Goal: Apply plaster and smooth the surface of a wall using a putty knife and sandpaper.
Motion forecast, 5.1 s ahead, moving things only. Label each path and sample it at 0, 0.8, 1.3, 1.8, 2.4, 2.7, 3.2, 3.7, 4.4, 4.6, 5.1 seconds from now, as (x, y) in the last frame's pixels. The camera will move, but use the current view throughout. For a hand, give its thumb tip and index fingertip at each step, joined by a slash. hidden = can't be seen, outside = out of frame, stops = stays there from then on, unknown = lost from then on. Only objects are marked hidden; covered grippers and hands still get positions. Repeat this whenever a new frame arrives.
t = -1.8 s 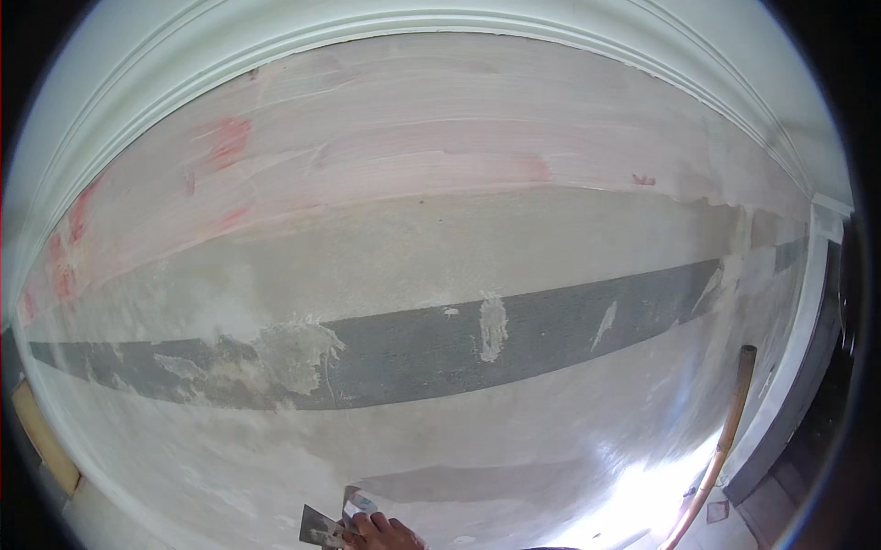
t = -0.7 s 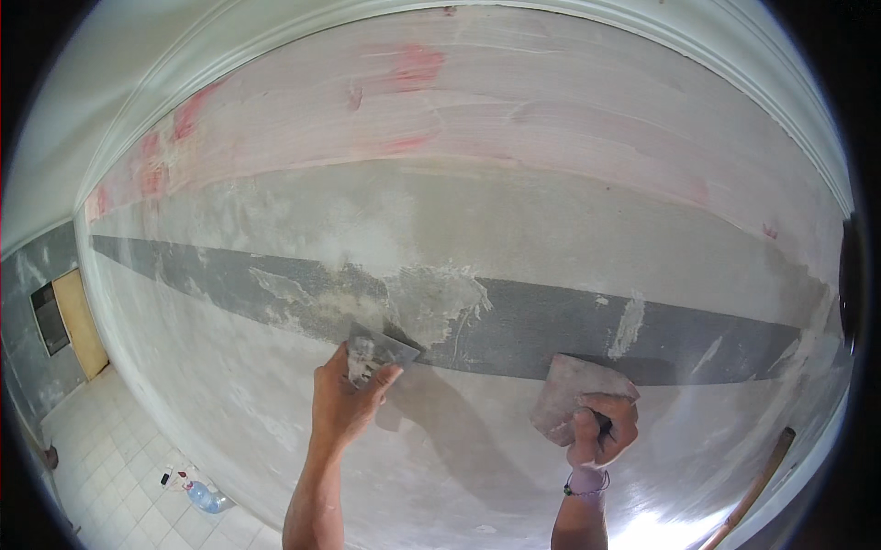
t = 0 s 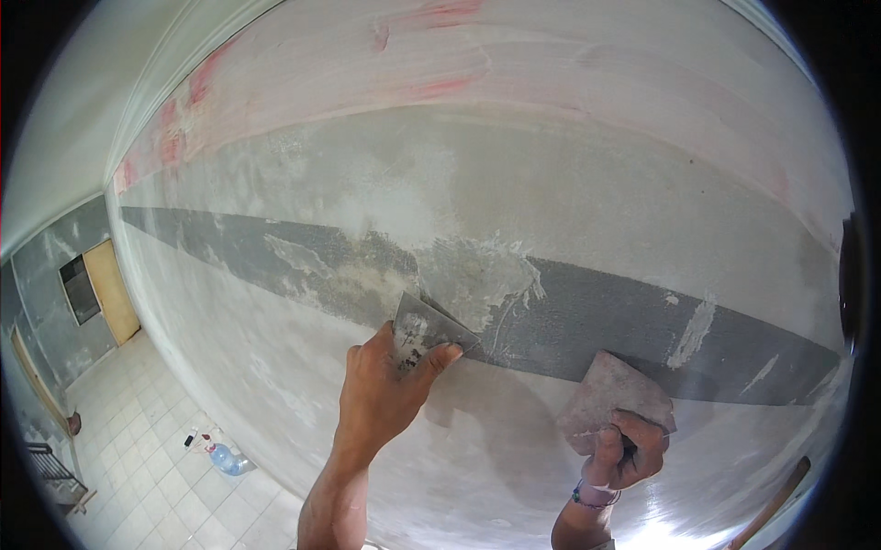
putty knife with wooden handle: (413, 346) (435, 370) (467, 364) (473, 381) (473, 385) (476, 387) (473, 385) (473, 380) (449, 371) (452, 369) (447, 379)
folded sandpaper with blue print: (614, 403) (615, 412) (613, 415) (611, 416) (613, 419) (612, 419) (608, 419) (605, 417) (629, 382) (556, 324) (586, 325)
left hand: (454, 347)/(428, 347) (451, 349)/(451, 330) (468, 350)/(470, 320) (470, 355)/(478, 337) (473, 367)/(470, 335) (477, 369)/(472, 342) (477, 363)/(476, 338) (475, 360)/(475, 330) (491, 349)/(481, 323) (491, 352)/(492, 328) (492, 355)/(484, 333)
right hand: (604, 434)/(612, 421) (601, 437)/(610, 431) (587, 447)/(603, 440) (589, 447)/(605, 438) (587, 453)/(604, 440) (594, 465)/(609, 443) (592, 460)/(603, 443) (592, 456)/(604, 438) (604, 404)/(646, 363) (537, 355)/(536, 325) (571, 342)/(566, 307)

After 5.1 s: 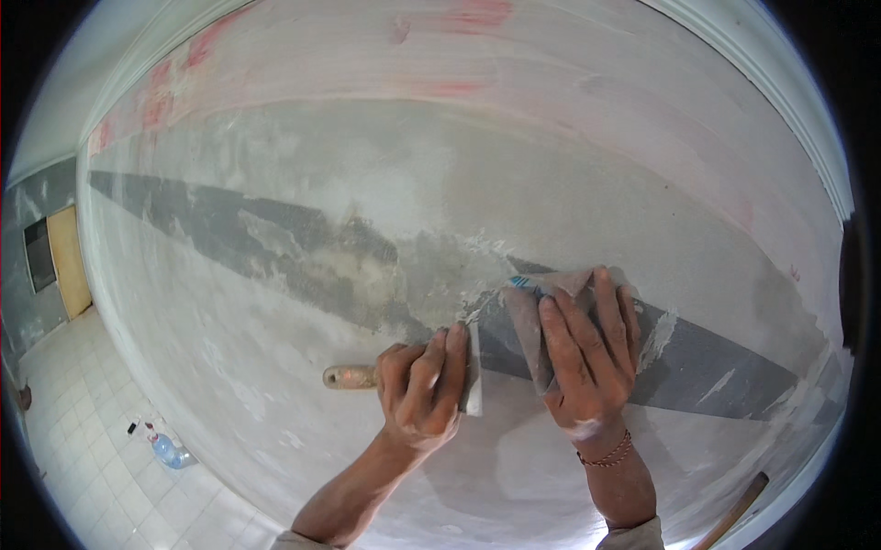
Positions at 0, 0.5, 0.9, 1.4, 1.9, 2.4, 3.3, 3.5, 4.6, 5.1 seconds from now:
putty knife with wooden handle: (416, 374) (415, 367) (414, 358) (413, 376) (414, 355) (407, 365) (404, 370) (409, 360) (404, 355) (418, 353)
left hand: (461, 353)/(456, 330) (460, 350)/(462, 324) (468, 338)/(468, 313) (461, 364)/(466, 339) (468, 337)/(464, 311) (453, 355)/(459, 324) (458, 354)/(456, 329) (460, 338)/(462, 310) (447, 339)/(450, 312) (470, 334)/(473, 311)

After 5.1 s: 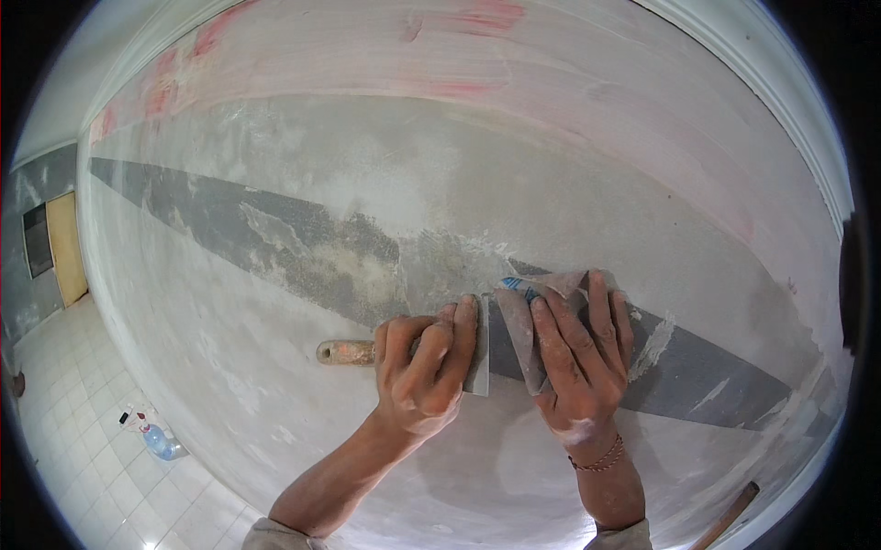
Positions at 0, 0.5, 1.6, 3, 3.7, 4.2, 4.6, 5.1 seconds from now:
putty knife with wooden handle: (413, 351) (410, 356) (419, 356) (415, 350) (417, 347) (423, 355) (429, 352) (297, 374)
folded sandpaper with blue print: (549, 326) (546, 326) (549, 332) (550, 331) (552, 326) (551, 331) (551, 328) (533, 307)
left hand: (465, 334)/(470, 310) (459, 344)/(468, 316) (467, 344)/(472, 310) (460, 328)/(471, 298) (467, 333)/(478, 302) (472, 333)/(478, 302) (479, 326)/(482, 296) (329, 345)/(326, 328)
right hand: (536, 352)/(531, 312) (537, 347)/(533, 309) (542, 349)/(535, 318) (541, 347)/(536, 316) (546, 344)/(538, 313) (536, 346)/(538, 314) (541, 342)/(538, 313) (497, 335)/(492, 308)

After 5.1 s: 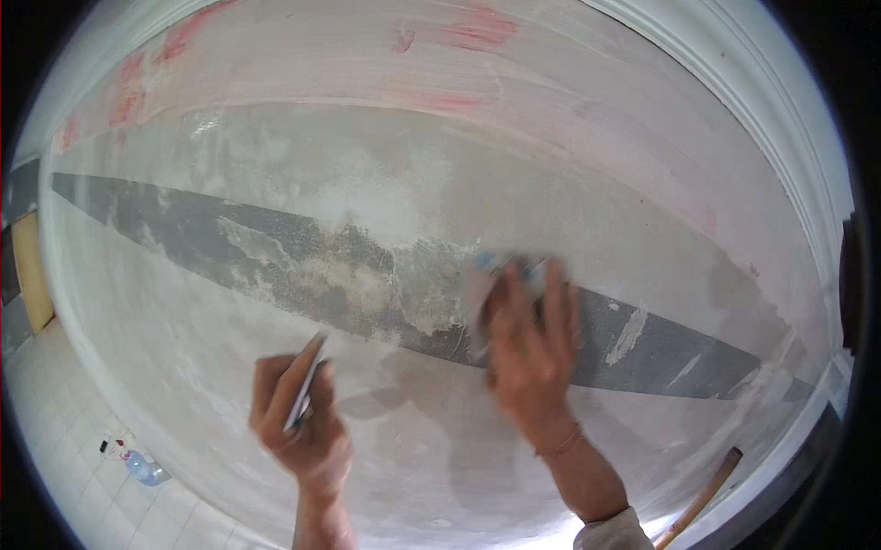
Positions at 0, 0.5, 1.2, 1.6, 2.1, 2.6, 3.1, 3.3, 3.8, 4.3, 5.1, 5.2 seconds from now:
putty knife with wooden handle: (303, 392) (347, 459) (401, 522) (324, 468) (361, 465) (347, 453) (349, 464) (355, 467) (326, 398) (333, 414) (339, 454) (361, 470)
folded sandpaper with blue print: (520, 305) (456, 357) (530, 303) (559, 324) (547, 325) (543, 344) (539, 350) (535, 345) (469, 296) (651, 288) (570, 324) (500, 354)
left hand: (332, 360)/(326, 343) (337, 447)/(352, 431) outside/(416, 544) (349, 507)/(350, 502) (372, 506)/(371, 505) (356, 492)/(360, 492) (362, 504)/(360, 504) (367, 503)/(366, 504) (343, 472)/(344, 453) (331, 466)/(342, 441) (322, 493)/(335, 484) (325, 491)/(335, 485)
right hand: (488, 334)/(482, 309) (464, 361)/(450, 333) (477, 345)/(478, 306) (492, 361)/(498, 321) (491, 356)/(499, 319) (511, 377)/(552, 333) (506, 410)/(530, 410) (492, 380)/(520, 351) (421, 351)/(454, 273) (544, 331)/(598, 269) (485, 361)/(538, 300) (461, 393)/(492, 328)

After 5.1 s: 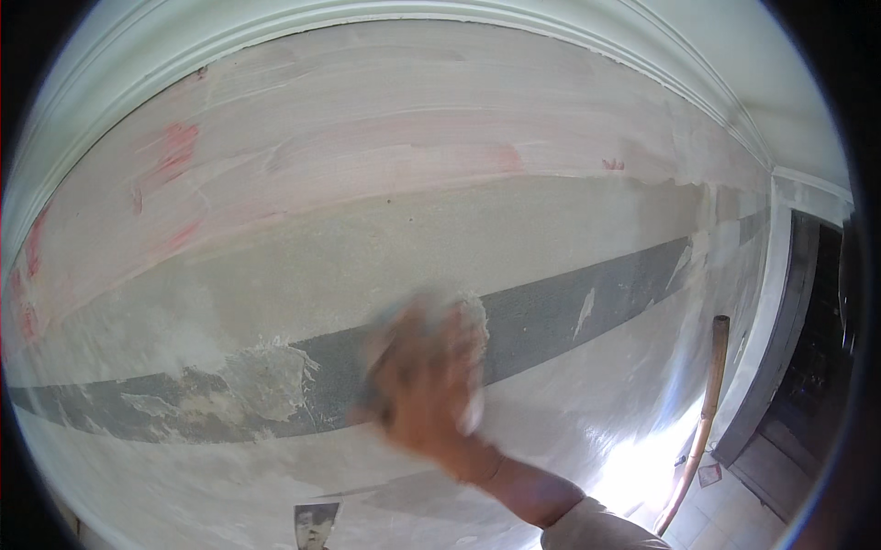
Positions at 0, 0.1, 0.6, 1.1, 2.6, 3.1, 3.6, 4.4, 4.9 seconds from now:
putty knife with wooden handle: (315, 532) (344, 536) (321, 537) (289, 535) (252, 439) (245, 450) (204, 452) (294, 444) (321, 409)
folded sandpaper with blue print: (417, 344) (368, 403) (541, 281) (425, 354) (423, 379) (374, 412) (328, 386) (571, 280) (466, 359)
left hand: outside outside outside outside (234, 441)/(229, 452) (221, 452)/(219, 459) (194, 462)/(192, 461) (271, 453)/(264, 454) (292, 413)/(288, 423)
right hand: (357, 415)/(365, 343) (358, 449)/(340, 388) (374, 392)/(389, 328) (392, 402)/(401, 334) (364, 418)/(376, 358) (329, 454)/(347, 392) (309, 445)/(303, 389) (467, 352)/(511, 287) (451, 400)/(474, 329)

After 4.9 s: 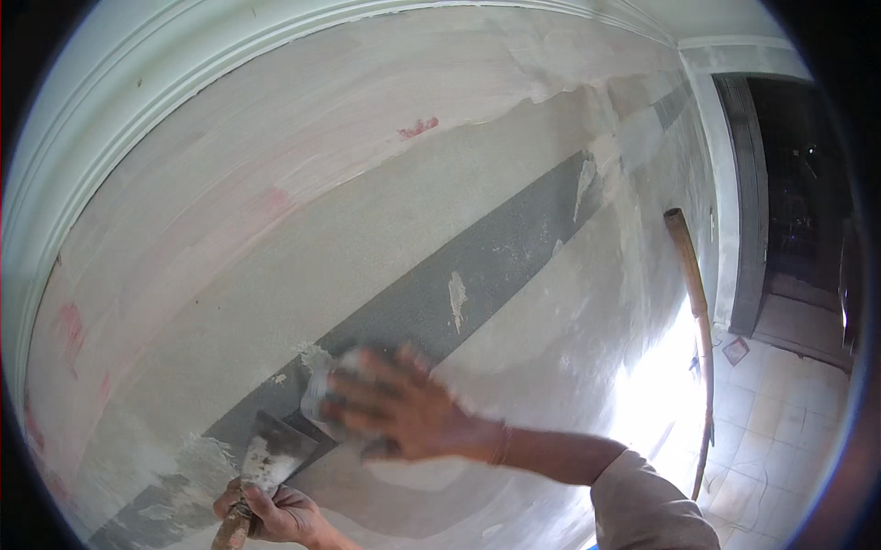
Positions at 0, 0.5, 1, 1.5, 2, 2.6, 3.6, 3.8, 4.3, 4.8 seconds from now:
putty knife with wooden handle: (262, 476) (265, 482) (266, 481) (266, 471) (295, 443) (303, 453) (313, 448) (306, 451) (295, 451) (307, 450)
folded sandpaper with blue print: (355, 393) (367, 389) (345, 391) (367, 381) (433, 376) stops
left hand: (238, 487)/(244, 496) (247, 491)/(246, 493) (241, 501)/(239, 495) (245, 487)/(248, 485) (291, 438)/(273, 450) (301, 448)/(282, 465) (308, 443)/(290, 465) (302, 445)/(287, 463) stops
right hand: (362, 434)/(348, 364) (341, 443)/(343, 368) (325, 447)/(322, 371) (349, 436)/(359, 369) (402, 428)/(425, 363) (409, 430)/(426, 368) (410, 427)/(428, 369) (410, 428)/(426, 371) (411, 426)/(422, 373) (410, 423)/(425, 364)

